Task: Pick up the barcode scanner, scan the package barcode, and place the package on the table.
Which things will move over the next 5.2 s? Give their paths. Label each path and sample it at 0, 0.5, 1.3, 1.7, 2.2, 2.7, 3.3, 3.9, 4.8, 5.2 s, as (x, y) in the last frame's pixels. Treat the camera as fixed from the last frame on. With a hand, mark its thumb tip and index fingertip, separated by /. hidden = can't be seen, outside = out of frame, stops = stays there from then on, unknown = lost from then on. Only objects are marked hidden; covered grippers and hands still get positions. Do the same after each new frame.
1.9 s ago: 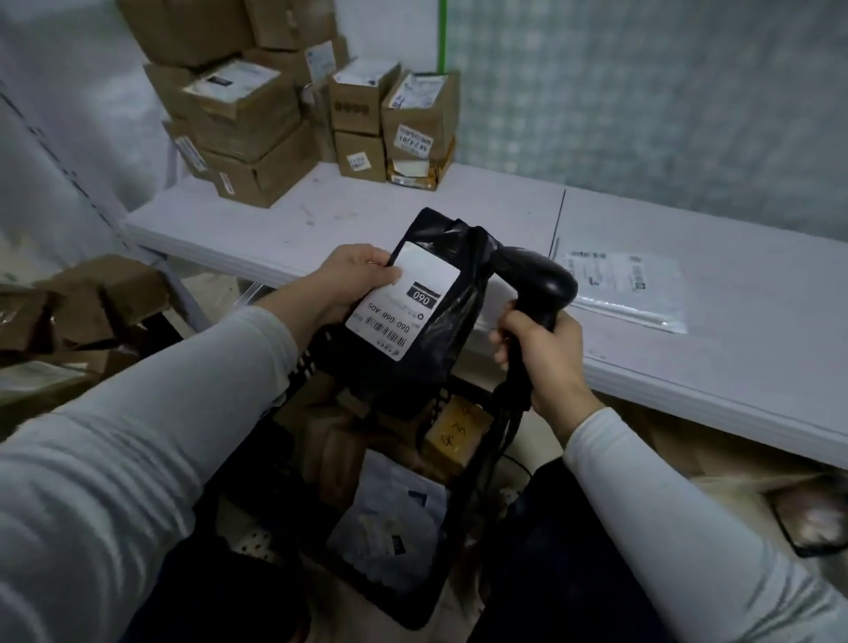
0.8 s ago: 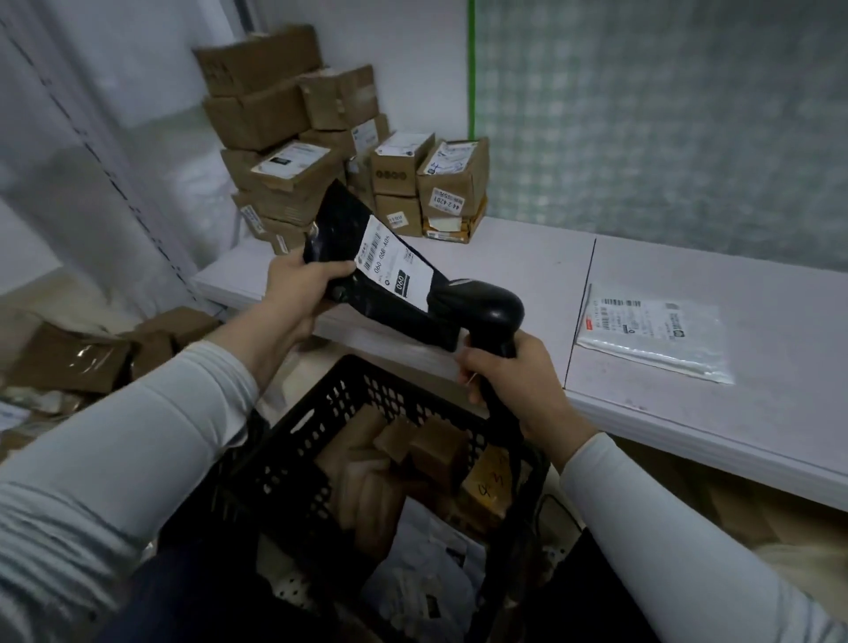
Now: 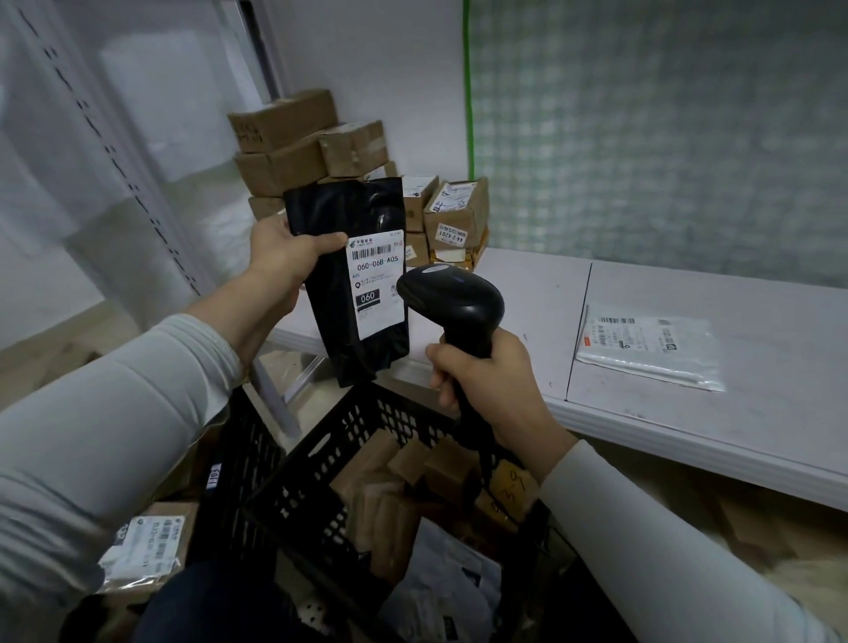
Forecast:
black barcode scanner: (461, 321) (626, 335) (458, 432) (448, 431) (461, 416) (437, 427) (426, 418) (624, 366) (454, 443) (456, 438)
black plastic mailer: (355, 278) (540, 252) (625, 351) stops
gray mailer labeled 122: (444, 586) (444, 586) (444, 586) (457, 586) (406, 502) (359, 401) (354, 384) (650, 338) stops
gray mailer labeled 060: hidden hidden hidden hidden (443, 602) (443, 602) (443, 602) (443, 602) (454, 604) (423, 552)
left hand: (348, 243)/(334, 222) (547, 222)/(545, 210) (414, 530)/(420, 537) (449, 588)/(443, 560) (380, 472)/(378, 478) (321, 391)/(325, 391) (310, 371)/(312, 370) (558, 337)/(556, 339) (449, 543)/(447, 543) (415, 520)/(412, 522)
right hand: (431, 346)/(435, 350) (578, 341)/(584, 339) (443, 456)/(446, 453) (438, 452)/(440, 445) (444, 440)/(446, 439) (417, 451)/(417, 457) (401, 440)/(406, 454) (584, 373)/(587, 378) (440, 463)/(445, 462) (439, 458)/(441, 462)

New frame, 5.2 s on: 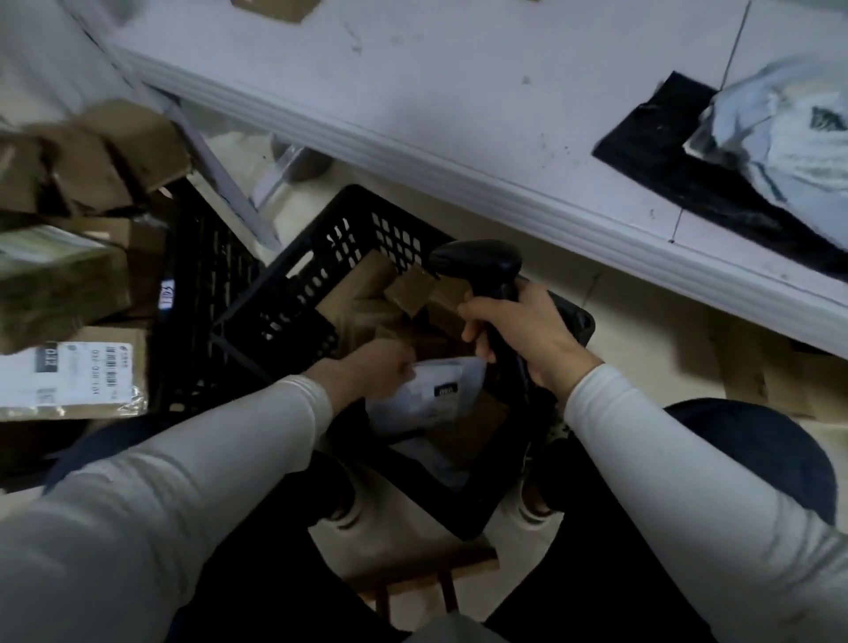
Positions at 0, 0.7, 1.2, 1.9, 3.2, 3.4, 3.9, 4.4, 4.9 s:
black barcode scanner: (488, 281) (790, 179) (672, 196) (616, 174) (802, 184) (576, 239) (458, 259) (458, 248) (468, 184)
gray mailer labeled 060: (424, 395) (526, 40) (490, 135) (479, 131) (766, 153) (735, 188) stops
cardboard box labeled 102: (400, 365) (400, 365) (400, 365) (400, 365) (400, 365) (400, 365) (411, 367) (408, 361) (288, 204)
left hand: (417, 366)/(412, 365) outside (441, 95)/(371, 111) (446, 86)/(428, 92) (667, 60)/(669, 66) (447, 194)/(460, 194) (419, 354)/(388, 312) (408, 352)/(366, 301) (291, 285)/(206, 155)
right hand: (461, 306)/(462, 310) (703, 197)/(708, 191) (609, 216)/(611, 213) (562, 197)/(563, 194) (710, 204)/(716, 201) (530, 269)/(533, 267) (435, 284)/(440, 278) (434, 272)/(437, 268) (432, 223)/(436, 228)

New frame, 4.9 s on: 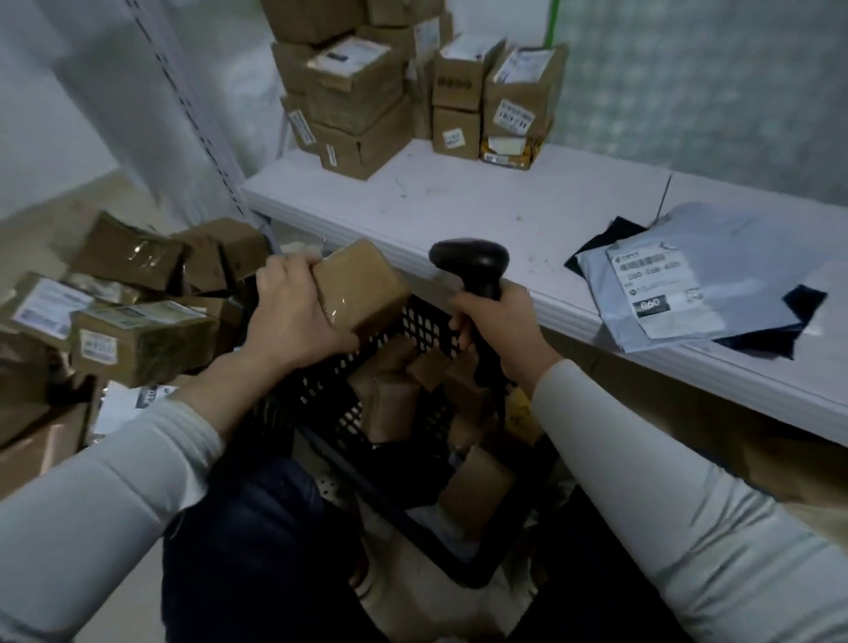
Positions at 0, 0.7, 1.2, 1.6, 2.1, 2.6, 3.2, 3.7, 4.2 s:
black barcode scanner: (477, 278) (580, 227) (537, 216) (508, 191) (516, 181) (497, 95) (533, 91) (486, 150) (433, 310)
cardboard box labeled 102: (358, 289) (483, 223) (452, 201) (397, 166) (397, 159) (415, 36) outside outside outside
left hand: (358, 339)/(318, 257) (471, 277)/(434, 228) (437, 247)/(432, 250) (398, 225)/(382, 215) (375, 185)/(376, 199) (391, 58)/(381, 83) outside (405, 94)/(414, 91) (370, 351)/(377, 358)
right hand: (454, 301)/(456, 304) (541, 240)/(551, 232) (502, 231)/(511, 228) (466, 215)/(468, 220) (472, 186)/(483, 182) (454, 97)/(468, 97) (505, 93)/(507, 100) (456, 155)/(459, 157) (411, 323)/(416, 325)

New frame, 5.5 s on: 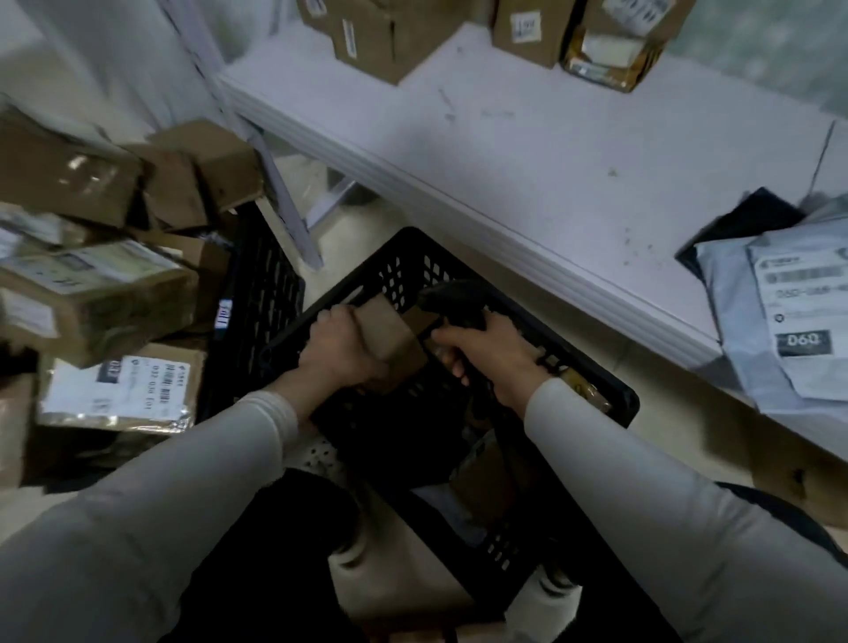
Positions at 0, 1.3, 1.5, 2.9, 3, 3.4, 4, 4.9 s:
black barcode scanner: (460, 316) (711, 278) (735, 262) outside (845, 33) (769, 69) (696, 132) (549, 354)
cardboard box labeled 15H: (384, 342) (575, 209) (557, 179) outside outside outside stops
left hand: (391, 370)/(350, 312) (559, 231)/(554, 260) (531, 237)/(522, 235) outside outside outside (593, 33)/outside (508, 372)/(480, 333)
right hand: (432, 332)/(440, 330) (657, 270)/(669, 274) (667, 260)/(676, 268) outside/(796, 22) (792, 9)/(782, 33) (725, 54)/(718, 72) (648, 130)/(650, 141) (525, 366)/(528, 372)

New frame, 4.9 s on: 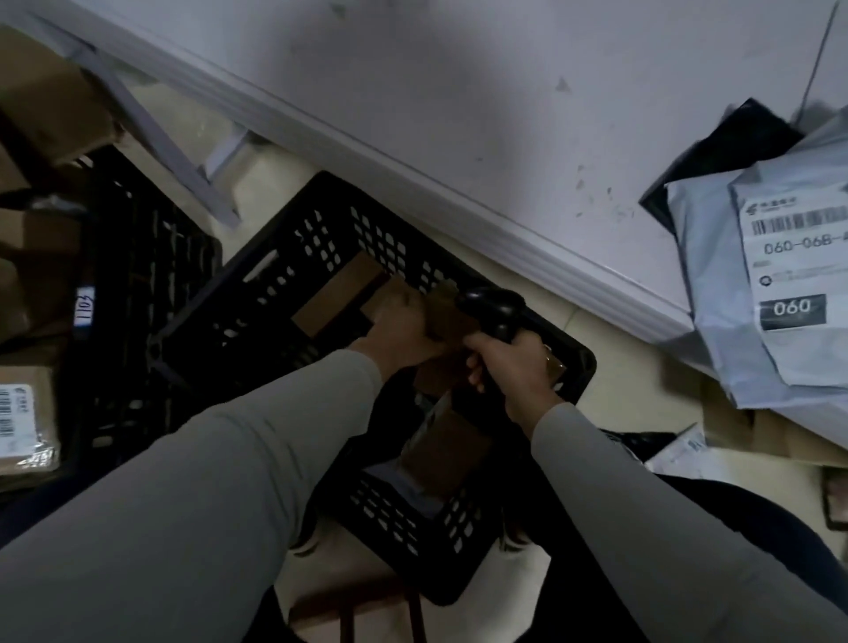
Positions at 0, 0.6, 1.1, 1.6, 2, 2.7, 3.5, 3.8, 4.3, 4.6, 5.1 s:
black barcode scanner: (494, 325) (472, 321) (464, 333) (588, 345) (626, 342) (637, 339) (767, 342) (700, 364) (593, 336) (582, 331) (574, 326)
cardboard box marked 3-1-4: (444, 322) (390, 309) (259, 223) (365, 171) (425, 119) (374, 87) (324, 24) (316, 30) (274, 26) (284, 38) (281, 37)
left hand: (453, 342)/(421, 296) (397, 352)/(343, 280) (257, 334)/(150, 256) (264, 193)/(361, 253) (299, 40)/(397, 144) (285, 115)/(337, 160) (197, 64)/(285, 102) (195, 71)/(271, 117) (104, 8)/(205, 117) (119, 21)/(205, 127) (118, 13)/(206, 129)
right hand: (468, 340)/(470, 348) (443, 335)/(447, 340) (413, 358)/(420, 353) (505, 362)/(512, 354) (547, 351)/(552, 344) (529, 352)/(533, 361) (553, 331)/(558, 385) (516, 366)/(528, 424) (501, 395)/(553, 403) (498, 400)/(532, 377) (485, 392)/(537, 398)

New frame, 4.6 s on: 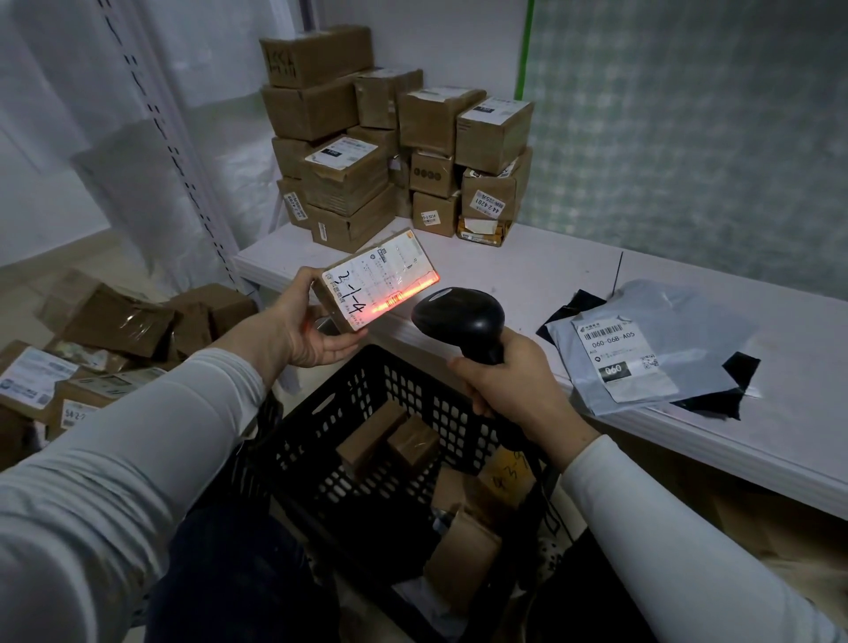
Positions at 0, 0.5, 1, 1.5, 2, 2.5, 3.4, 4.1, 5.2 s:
black barcode scanner: (468, 331) (463, 327) (477, 324) (499, 332) (506, 331) (495, 327) (492, 315) (487, 308) (445, 250)
cardboard box marked 3-1-4: (376, 280) (375, 279) (374, 281) (401, 282) (404, 278) (350, 276) (328, 284) (326, 283) (334, 112)
left hand: (339, 278)/(349, 306) (340, 276)/(349, 307) (342, 271)/(350, 300) (366, 329)/(365, 262) (395, 324)/(361, 251) (308, 281)/(338, 294) (287, 272)/(316, 300) (288, 271)/(312, 299) (323, 158)/(318, 89)
right hand: (450, 356)/(458, 347) (446, 353)/(457, 346) (450, 340)/(460, 339) (467, 341)/(473, 346) (470, 340)/(473, 350) (461, 342)/(466, 358) (461, 342)/(482, 363) (455, 335)/(476, 356) (415, 262)/(419, 276)

